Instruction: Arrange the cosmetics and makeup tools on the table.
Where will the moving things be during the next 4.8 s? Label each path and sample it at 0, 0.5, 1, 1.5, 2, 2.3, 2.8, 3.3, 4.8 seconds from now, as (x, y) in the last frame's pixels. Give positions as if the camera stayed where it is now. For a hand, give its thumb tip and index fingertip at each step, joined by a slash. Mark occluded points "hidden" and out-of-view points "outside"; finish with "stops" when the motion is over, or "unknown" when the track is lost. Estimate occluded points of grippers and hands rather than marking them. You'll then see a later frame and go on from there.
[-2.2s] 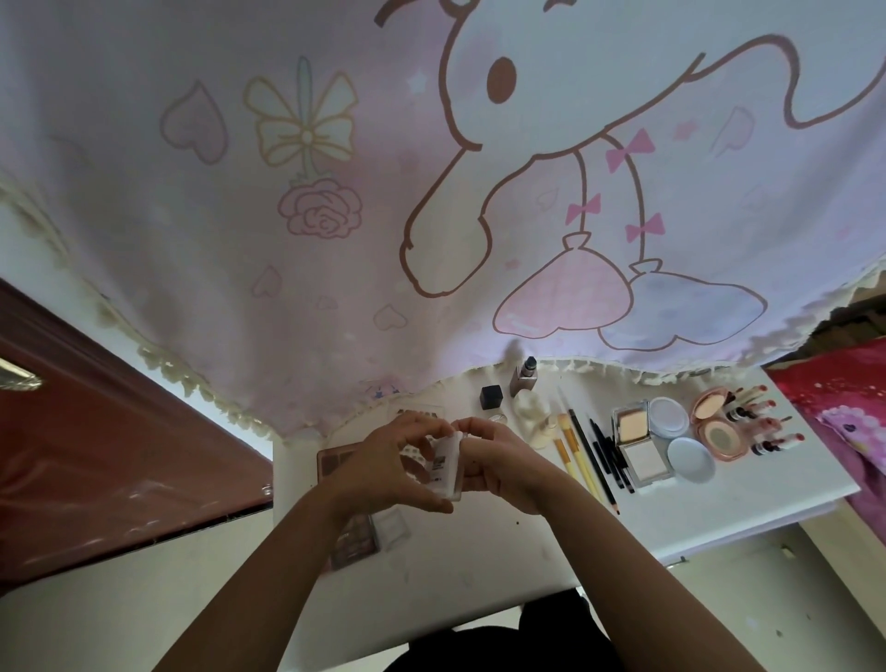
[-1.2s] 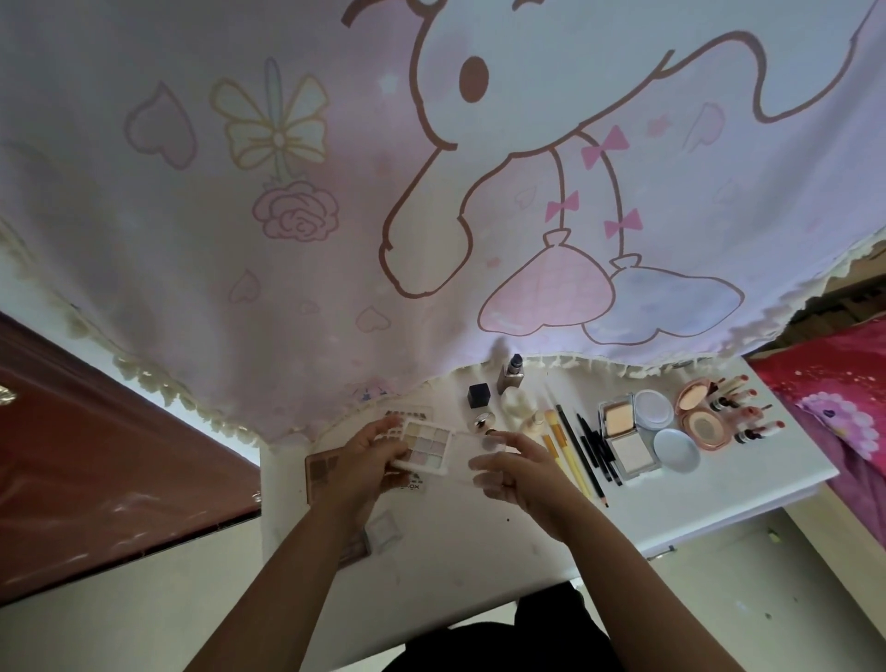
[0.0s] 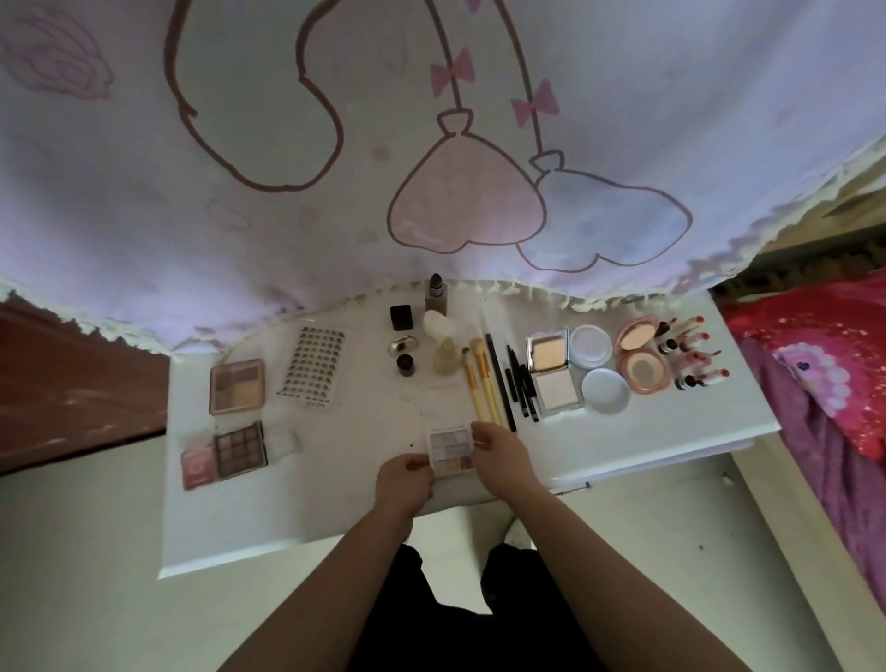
small clear single-pan compact: (282, 442) (282, 442) (302, 441) (322, 441) (282, 372) (288, 370) (278, 368) (345, 423) hidden
left hand: (428, 475)/(435, 465) (323, 454)/(318, 431) (230, 510)/(238, 452) (225, 484)/(242, 451) (266, 350)/(309, 366) (276, 348)/(300, 355) (281, 387)/(292, 350) (337, 412)/(345, 402) (213, 484)/(213, 452)
right hand: (479, 451)/(473, 424) (415, 424)/(403, 407) (316, 465)/(274, 435) (317, 457)/(327, 419) (280, 408)/(288, 353) (309, 383)/(320, 351) (337, 372)/(339, 351) (378, 380)/(380, 364) (311, 440)/(300, 416)

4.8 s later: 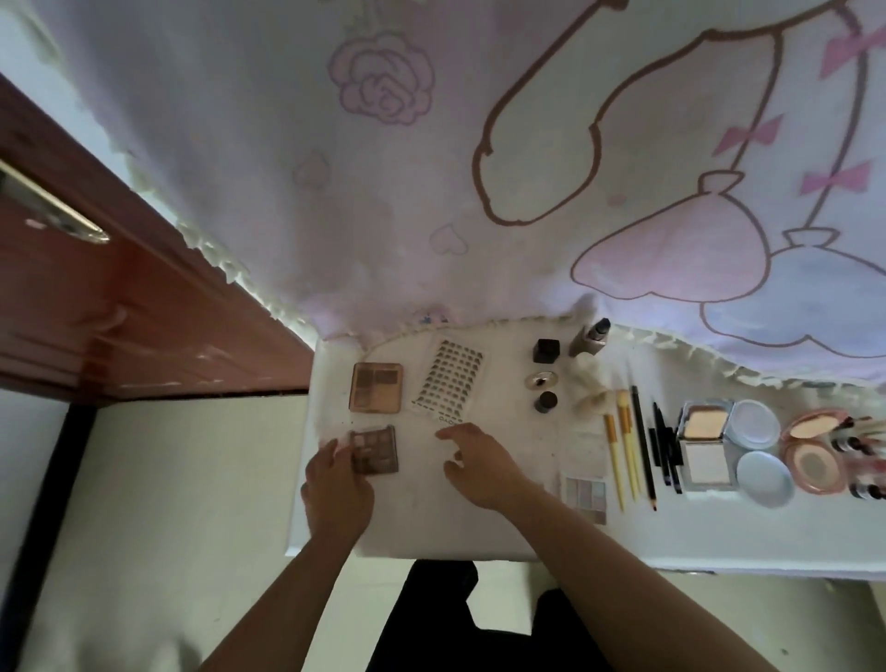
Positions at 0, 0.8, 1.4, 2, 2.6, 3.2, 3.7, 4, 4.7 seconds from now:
dark nine-pan eyeshadow palette: (374, 450) (408, 431) (471, 379) (494, 386) (477, 399) (486, 410) (488, 493) (490, 500) (482, 504)
left hand: (350, 481)/(350, 447) (358, 426)/(365, 432) (469, 346)/(492, 348) (499, 351)/(511, 351) (484, 365)/(499, 361) (485, 378)/(511, 394) (473, 474)/(487, 470) (470, 492)/(472, 484) (382, 468)/(357, 439)
right hand: (450, 461)/(438, 433) (415, 467)/(426, 409) (464, 422)/(478, 331) (490, 427)/(507, 343) (493, 451)/(491, 359) (545, 341)/(533, 345) (527, 436)/(520, 441) (516, 462)/(508, 448) (480, 424)/(467, 413)

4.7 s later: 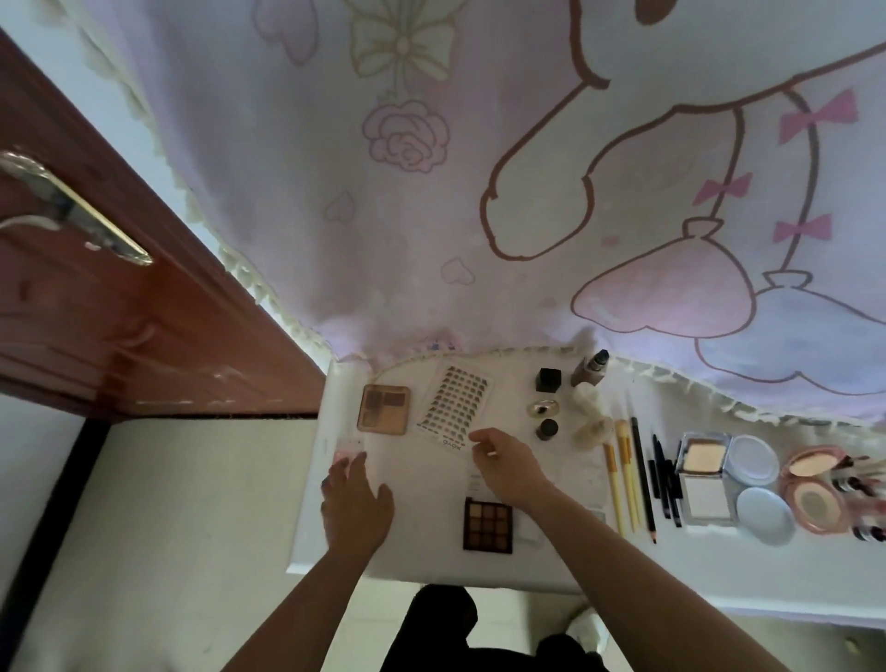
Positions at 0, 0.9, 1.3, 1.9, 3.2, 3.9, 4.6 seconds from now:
pink blush compact: (347, 453) (383, 423) (404, 389) (493, 485) (388, 461) (426, 509) (435, 527)
left hand: (385, 486)/(363, 457) (380, 446)/(374, 415) (394, 382)/(409, 402) (475, 467)/(501, 457) (381, 478)/(374, 450) (408, 521)/(413, 498) (397, 509)/(406, 490)
right hand: (482, 447)/(470, 436) (404, 420)/(393, 418) (418, 403)/(406, 394) (502, 529)/(477, 442) (441, 451)/(444, 451) (455, 513)/(449, 485) (466, 519)/(458, 491)

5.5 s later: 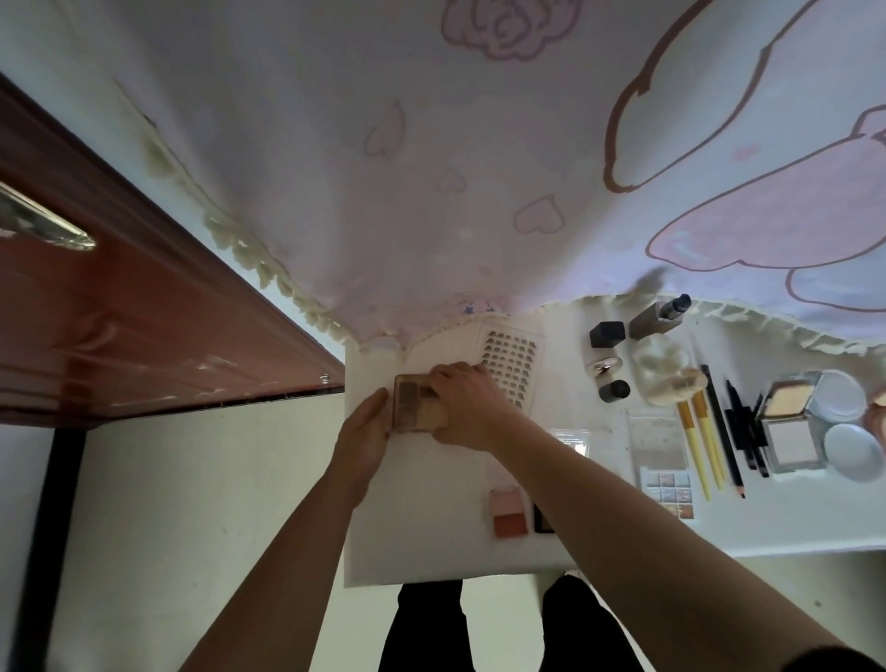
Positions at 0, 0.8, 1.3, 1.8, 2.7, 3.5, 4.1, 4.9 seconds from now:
brown four-pan contour palette: (418, 403) (429, 444) (443, 462) (428, 472) (435, 514) stops
clear false eyelash case: (508, 364) (508, 364) (508, 364) (508, 364) (508, 364) (508, 364) (496, 358) (451, 370)
left hand: (388, 403)/(389, 389) (371, 374)/(464, 380) (400, 392)/(484, 396) (381, 406)/(482, 434) (413, 484)/(415, 477) (375, 448)/(393, 411) (381, 443)/(404, 398) (384, 442)/(406, 402)
right hand: (435, 427)/(425, 381) (436, 515)/(429, 374) (456, 538)/(438, 419) (511, 368)/(495, 370) (475, 498)/(449, 498) (510, 407)/(509, 385) (458, 378)/(511, 345) (437, 417)/(489, 311)

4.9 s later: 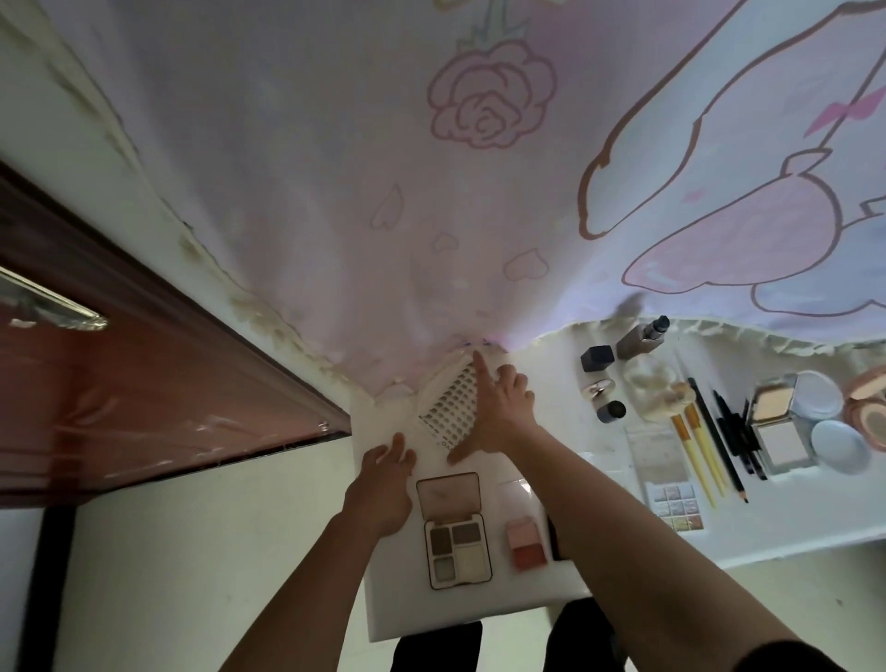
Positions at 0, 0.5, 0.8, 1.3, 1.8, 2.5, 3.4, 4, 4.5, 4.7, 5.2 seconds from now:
clear false eyelash case: (453, 407) (502, 372) (489, 402) (527, 438) (552, 461) (484, 434) (543, 383) (538, 393) (536, 430) (536, 430) (574, 418)
left hand: (396, 487)/(413, 444) (395, 413)/(387, 403) (446, 355)/(468, 365) (566, 443)/(492, 369) (570, 445)/(491, 349) (530, 449)/(502, 380) (551, 401)/(479, 334) (590, 423)/(505, 328) (534, 434)/(507, 349) (522, 444)/(499, 355) (501, 383)/(507, 371)
right hand: (446, 455)/(484, 348) (538, 376)/(538, 367) (546, 438)/(538, 412) (606, 492)/(542, 443) (601, 504)/(533, 463) (622, 404)/(648, 317) (650, 445)/(579, 396) (608, 435)/(558, 375) (646, 430)/(570, 369) (665, 386)/(574, 368) (692, 309)/(658, 310)

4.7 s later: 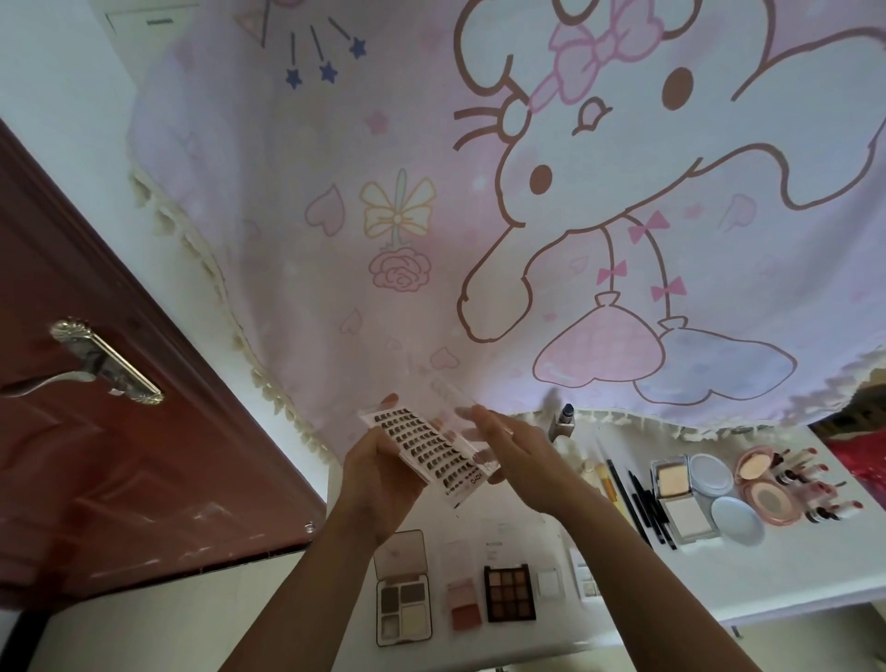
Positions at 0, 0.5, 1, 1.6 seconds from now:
clear false eyelash case: (428, 450) (466, 454) (448, 444) (435, 495)
left hand: (410, 449)/(407, 403) (413, 425)/(418, 418) (401, 429)/(402, 428) (393, 464)/(397, 465)
right hand: (478, 408)/(452, 411) (523, 377)/(511, 380) (476, 402)/(469, 393) (476, 457)/(470, 439)

